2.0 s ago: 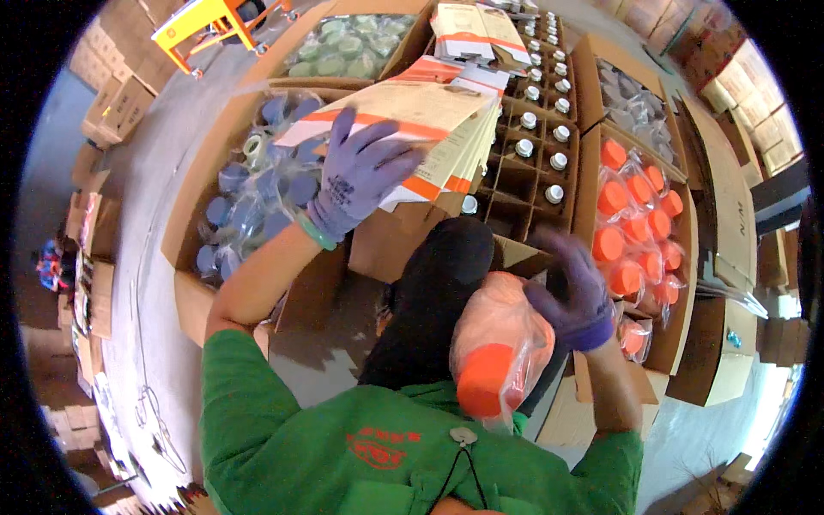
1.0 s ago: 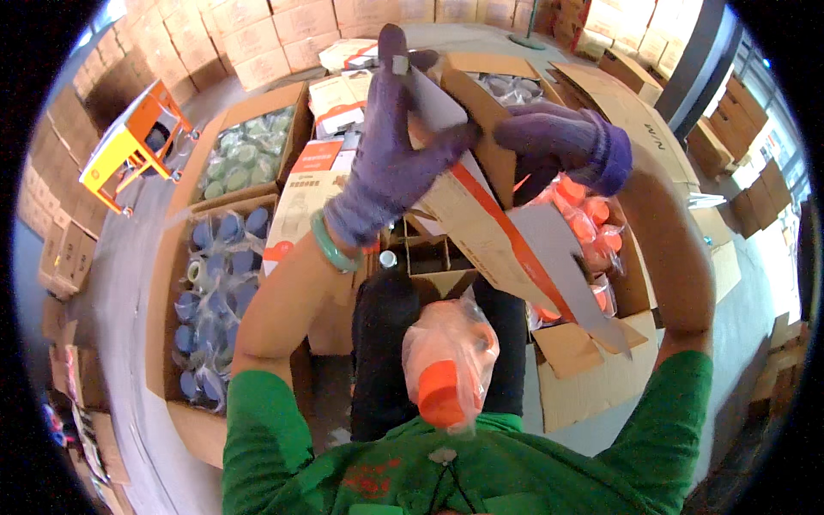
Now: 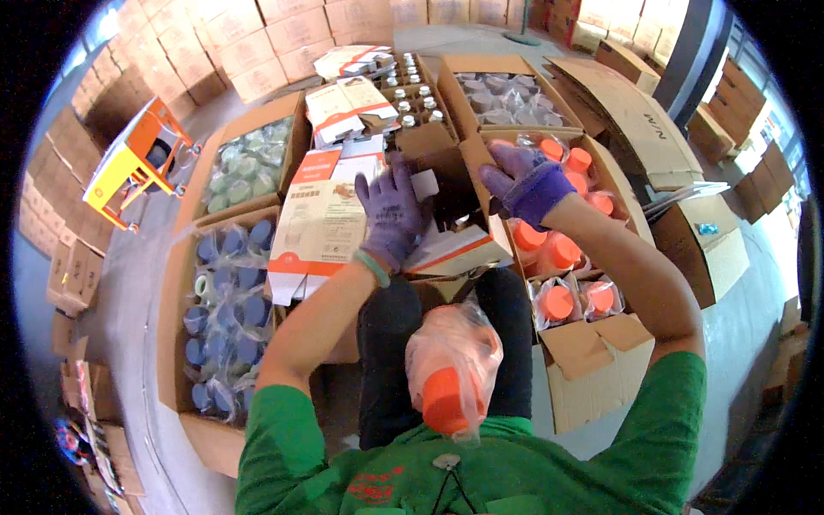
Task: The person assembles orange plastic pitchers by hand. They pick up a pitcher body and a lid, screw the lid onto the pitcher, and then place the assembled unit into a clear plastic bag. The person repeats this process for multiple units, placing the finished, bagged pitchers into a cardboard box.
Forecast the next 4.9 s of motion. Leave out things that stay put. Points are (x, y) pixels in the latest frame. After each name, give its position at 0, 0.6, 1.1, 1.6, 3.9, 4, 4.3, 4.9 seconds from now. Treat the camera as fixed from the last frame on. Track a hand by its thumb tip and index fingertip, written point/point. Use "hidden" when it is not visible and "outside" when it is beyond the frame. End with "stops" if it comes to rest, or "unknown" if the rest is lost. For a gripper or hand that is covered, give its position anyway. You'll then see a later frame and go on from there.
orange and cream product carton: (448, 206) (476, 208) (484, 212) (496, 214) (465, 219) (465, 225) (442, 226) (429, 221)
bagged orange pitcher: (452, 367) (452, 367) (452, 367) (452, 367) (452, 367) (452, 367) (452, 367) (430, 369)
left hand: (429, 202)/(395, 155) (483, 176)/(448, 129) (466, 182)/(439, 167) (466, 183)/(463, 186) (419, 250)/(422, 245) (436, 264)/(438, 260) (439, 269)/(460, 226) (434, 272)/(425, 252)
right hand: (483, 170)/(497, 171) (528, 172)/(530, 171) (510, 221)/(501, 203) (513, 237)/(521, 233) (531, 193)/(497, 187) (491, 213)/(501, 188) (476, 216)/(493, 189) (480, 373)/(469, 349)

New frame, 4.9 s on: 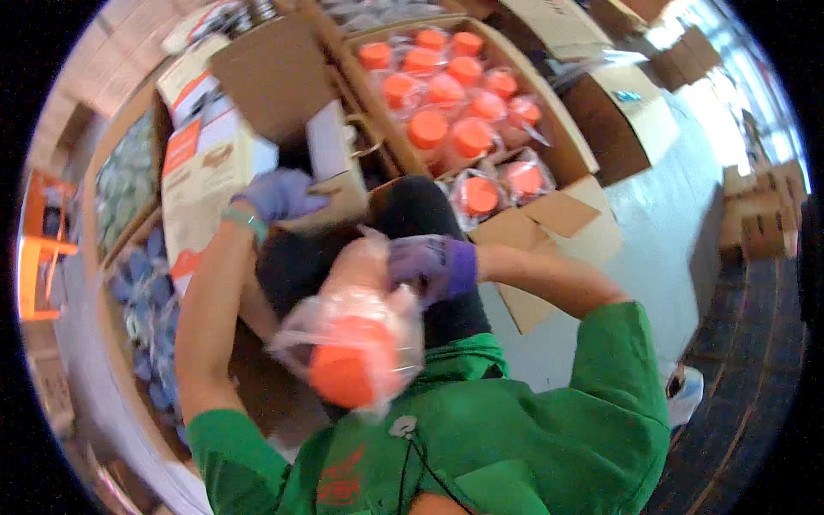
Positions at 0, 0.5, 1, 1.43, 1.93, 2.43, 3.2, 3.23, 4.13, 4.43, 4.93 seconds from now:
orange and cream product carton: (306, 152) (340, 199) (326, 179) (322, 156) (366, 158) (600, 154) (561, 171) stops
bagged orange pitcher: (358, 322) (324, 75) (272, 119) (305, 147) (357, 143) (611, 142) (559, 163) stops
peach pitcher with orange cap: (520, 120) (520, 120) (520, 120) (520, 120) (520, 120) (520, 120) (520, 120) (520, 120) (518, 127) (522, 81) (295, 302)
clear plastic bag: hidden hidden hidden hidden hidden (524, 119) (524, 119) (524, 119) (516, 133) (524, 83) (308, 300)
left hand: (325, 208)/(310, 188) (338, 199)/(323, 179) (318, 203)/(312, 191) (316, 204)/(314, 190) (305, 181)/(314, 155) (280, 191)/(262, 151) (268, 211)/(251, 178) unknown
right hand: (415, 307)/(391, 284) (376, 7)/(378, 24) (299, 142)/(320, 113) (314, 157)/(302, 135) (442, 144)/(437, 129) (614, 167)/(610, 164) (606, 132)/(627, 127) (594, 123)/(609, 113) (524, 143)/(534, 139) (542, 108)/(552, 103) (376, 322)/(370, 272)

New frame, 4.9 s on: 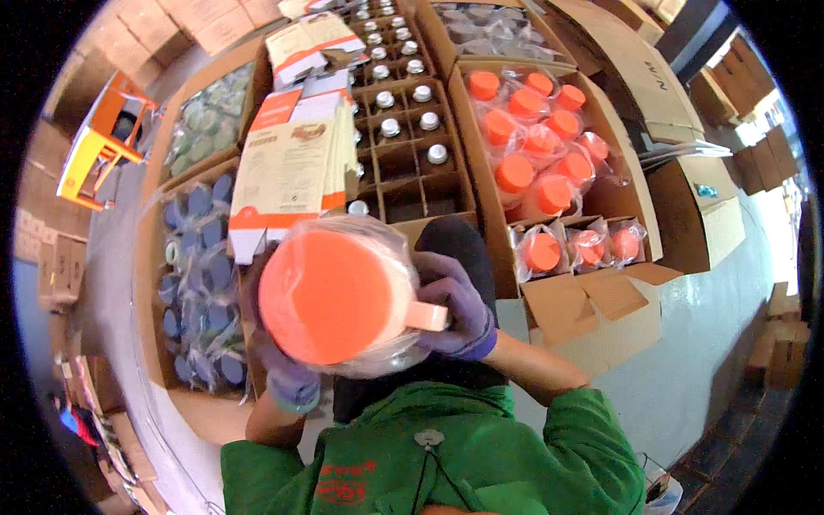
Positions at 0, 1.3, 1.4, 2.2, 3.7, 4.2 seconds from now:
peach pitcher with orange cap: (345, 296) (368, 325) (369, 321) (359, 305) (361, 335) (334, 375)
clear plastic bag: (358, 299) (440, 342) (438, 341) hidden hidden hidden
orange screw-on base ring: hidden hidden hidden (466, 267) (417, 342) (390, 402)
left hand: (282, 272)/(316, 240) (325, 381)/(301, 324) (325, 381)/(310, 339) (270, 365)/(234, 317) (308, 301)/(314, 277) (343, 319)/(359, 315)
right hand: (412, 341)/(424, 295) (428, 339)/(423, 308) (428, 335)/(419, 295) (464, 296)/(449, 206) (429, 398)/(393, 303) (401, 444)/(362, 440)

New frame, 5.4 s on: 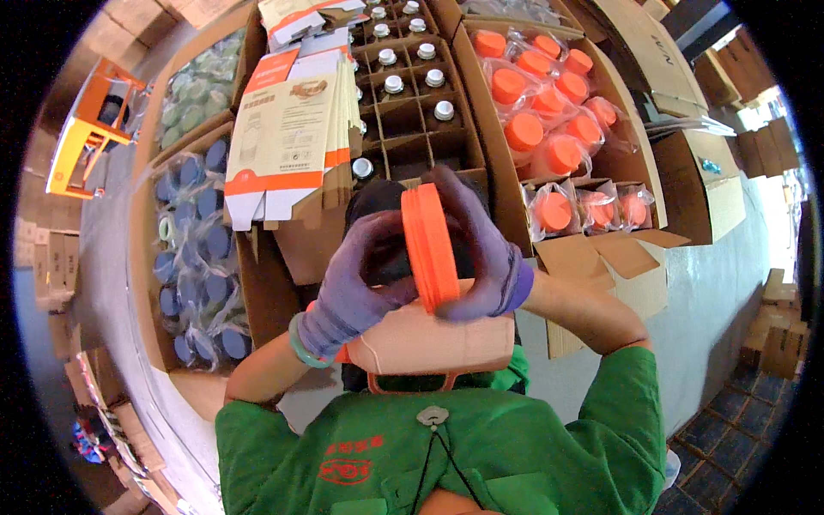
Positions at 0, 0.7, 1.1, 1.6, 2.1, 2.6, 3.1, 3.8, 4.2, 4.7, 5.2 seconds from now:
peach pitcher with orange cap: (425, 345) (425, 345) (425, 345) (425, 345) (425, 345) (425, 345) (416, 318) (422, 320) (421, 326) (348, 335) (309, 333)
orange screw-on base ring: (430, 248) (429, 246) (444, 233) (442, 227) (442, 227) (442, 227) (442, 227) (442, 227) (442, 227) (442, 227) (433, 230)
silver glass vacuum liner: (443, 111) (443, 111) (443, 111) (446, 104) (423, 97) (474, 207) (537, 269) hidden hidden (372, 332) (310, 329)
left hand: (419, 274)/(404, 213) (406, 280)/(430, 231) (440, 244)/(455, 230) (399, 153)/(403, 137) (401, 157)/(384, 77) (350, 234)/(338, 167) (351, 276)/(342, 245) (353, 270)/(345, 244) (345, 275)/(339, 250) (294, 316)/(295, 291) (283, 339)/(285, 316)
right hand: (448, 293)/(423, 192) (407, 194)/(400, 189) (453, 123)/(456, 112) (443, 106)/(460, 85) (480, 177)/(509, 79) (522, 222)/(522, 118) (575, 274)/(591, 243) (482, 320)/(482, 277) (479, 336)/(472, 290) (463, 319)/(448, 275) (437, 235)/(453, 183)

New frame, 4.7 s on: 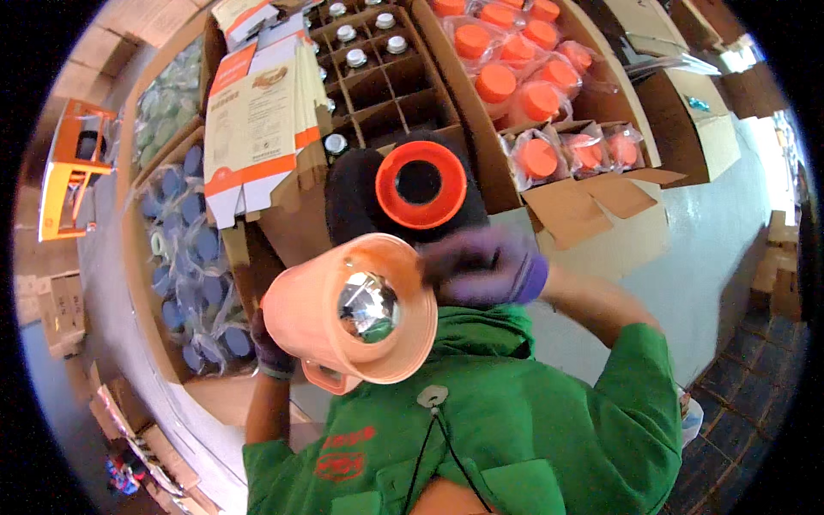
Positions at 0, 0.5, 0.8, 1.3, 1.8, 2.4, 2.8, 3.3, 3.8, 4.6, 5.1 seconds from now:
peach pitcher with orange cap: (341, 312) (303, 315) (294, 310) (314, 300) (324, 294) (312, 305) (324, 302) (340, 298) (359, 293) (363, 296) (359, 300)
orange screw-on base ring: (421, 184) (413, 189) (425, 188) (430, 205) (435, 241) (443, 262) (415, 320) (428, 309) (425, 263) (453, 269) (446, 277)
silver glass vacuum liner: (368, 306) (305, 313) (297, 307) (315, 299) (327, 290) (314, 302) hidden hidden hidden hidden hidden
left hand: (285, 300)/(285, 276) (279, 326)/(279, 303) (277, 327)/(279, 303) (274, 330)/(278, 307) stops
right hand: (453, 275)/(432, 232) (417, 193)/(427, 138) (440, 190)/(432, 150) (446, 229)/(459, 190) (449, 294)/(462, 233) (454, 257)/(462, 206) (437, 361)/(407, 291) (457, 352)/(393, 279) (483, 327)/(396, 191) (488, 326)/(431, 238) (486, 333)/(433, 290)

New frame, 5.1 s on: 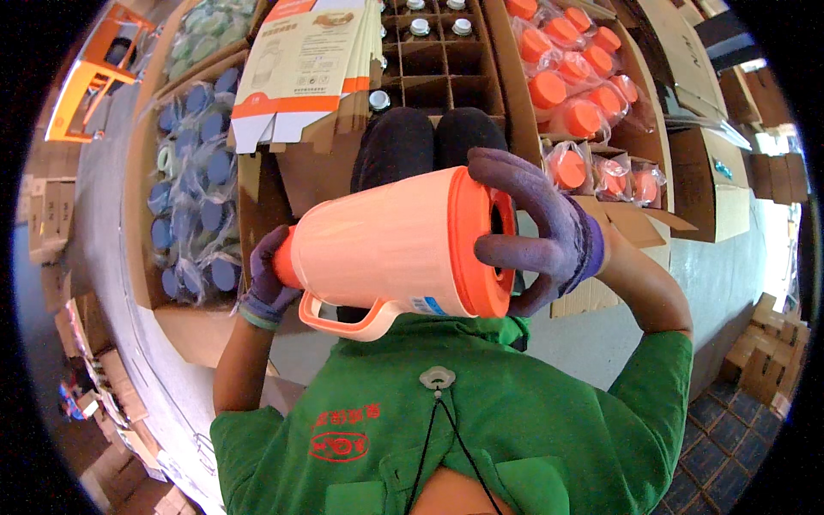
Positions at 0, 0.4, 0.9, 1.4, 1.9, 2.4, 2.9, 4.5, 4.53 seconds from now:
peach pitcher with orange cap: (384, 247) (382, 252) (388, 217) (376, 202) (389, 210) (391, 208) (392, 233) (388, 187) (385, 191)
orange screw-on base ring: (483, 242) (481, 249) (516, 205) (510, 186) (520, 197) (513, 201) (512, 241) (502, 177) (500, 184)
left hand: (273, 232)/(301, 225) (271, 230)/(300, 223) (243, 234)/(270, 199) (234, 249)/(238, 215) (233, 254)/(228, 222) (224, 233)/(257, 203) (224, 222)/(252, 199) (239, 221)/(254, 190) (233, 222)/(249, 189)
right hand: (507, 307)/(483, 245) (502, 311)/(482, 255) (482, 261)/(495, 136) (533, 180)/(497, 129) (544, 197)/(502, 123) (512, 282)/(512, 132) (508, 322)/(528, 173) (510, 141)/(483, 137) (506, 147)/(476, 148)

